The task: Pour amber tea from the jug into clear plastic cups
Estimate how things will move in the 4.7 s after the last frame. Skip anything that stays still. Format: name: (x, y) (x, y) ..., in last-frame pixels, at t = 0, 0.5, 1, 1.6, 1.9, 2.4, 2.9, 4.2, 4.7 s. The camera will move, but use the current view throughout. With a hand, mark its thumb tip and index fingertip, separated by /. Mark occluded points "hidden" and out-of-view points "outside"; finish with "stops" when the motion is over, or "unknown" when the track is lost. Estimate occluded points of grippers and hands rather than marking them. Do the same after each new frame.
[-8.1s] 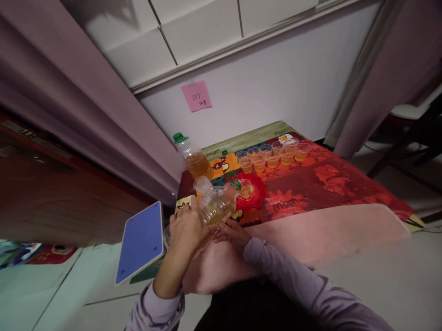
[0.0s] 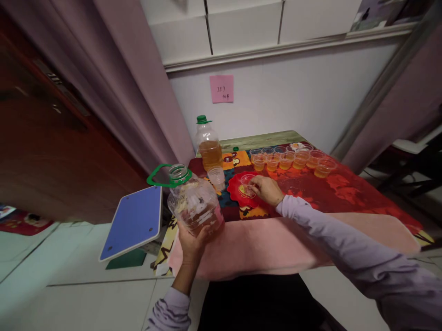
open clear jug with green handle: (195, 205) (195, 205) (194, 205) (210, 191) (213, 196) (218, 204) (213, 209) (212, 202) (209, 198)
right hand: (250, 187)/(249, 189) (251, 183)/(251, 173) (217, 214)/(216, 203) (222, 221)/(218, 197) (226, 222)/(219, 194) unknown

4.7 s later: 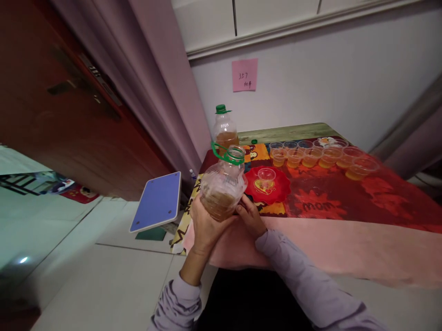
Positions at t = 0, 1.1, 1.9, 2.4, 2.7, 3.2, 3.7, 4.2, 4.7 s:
open clear jug with green handle: (222, 188) (227, 193) (222, 198) (221, 198) (222, 197) stops
left hand: (235, 214)/(202, 191) (227, 209)/(217, 170) (227, 205)/(216, 170) (228, 204)/(218, 169) (229, 204)/(219, 169) (230, 202)/(220, 168) (230, 201)/(222, 167) stops
right hand: (234, 207)/(230, 191) (233, 208)/(228, 199) (239, 198)/(229, 199) (241, 197)/(232, 198) (242, 195)/(231, 196) stops

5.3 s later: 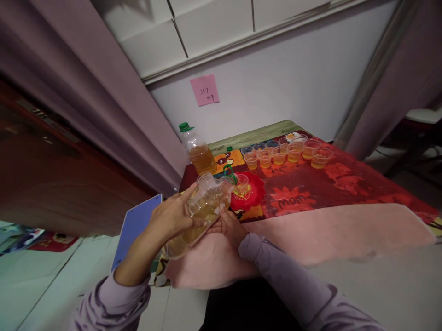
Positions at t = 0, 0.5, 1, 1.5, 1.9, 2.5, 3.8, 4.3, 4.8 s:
open clear jug with green handle: (200, 212) (200, 212) (200, 212) (199, 212) (199, 213) (203, 207) (198, 208) (195, 206) (193, 206)
clear plastic cup: (242, 185) (242, 185) (242, 185) (242, 185) (242, 185) (242, 185) (242, 185) (239, 182) (283, 161)
right hand: (219, 206)/(211, 210) (219, 207)/(210, 211) (219, 207)/(211, 211) (218, 207)/(211, 211) (219, 207)/(212, 211) (216, 212)/(214, 206) (244, 186)/(246, 174) (237, 187)/(239, 175) (278, 164)/(283, 151)

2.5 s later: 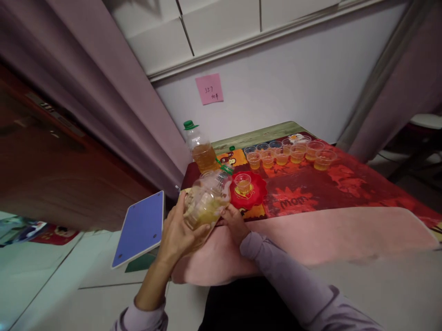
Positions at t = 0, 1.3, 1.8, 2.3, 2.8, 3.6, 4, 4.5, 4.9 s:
open clear jug with green handle: (205, 204) (200, 205) (197, 203) stops
clear plastic cup: (243, 184) (243, 184) (241, 181) (286, 161) (306, 161) stops
left hand: (206, 223)/(184, 192) (206, 220)/(181, 206) (204, 218)/(180, 205) (204, 217)/(177, 205) (201, 218)/(174, 207) stops
right hand: (218, 210)/(215, 204) (246, 185)/(248, 173) (239, 186)/(241, 174) (280, 164)/(285, 152) (300, 163)/(308, 154) (221, 181)/(215, 175) unknown

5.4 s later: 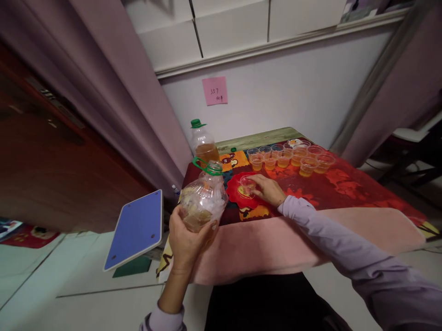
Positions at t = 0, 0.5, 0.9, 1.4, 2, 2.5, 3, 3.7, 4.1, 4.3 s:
open clear jug with green handle: (204, 202) (204, 201) (204, 200) (204, 200) (213, 199) (210, 210) (205, 211) stops
left hand: (210, 219)/(183, 206) (211, 218)/(182, 205) (211, 218)/(182, 205) (211, 218)/(184, 203) (218, 215)/(195, 193) (219, 216)/(202, 196) (216, 213)/(199, 195) (217, 211)/(203, 195) stops
right hand: (251, 190)/(245, 180) (251, 187)/(248, 174) (241, 189)/(248, 170) (237, 189)/(242, 173) (215, 230)/(211, 222) (216, 232)/(206, 230) (216, 224)/(209, 225) (217, 224)/(211, 222) stops

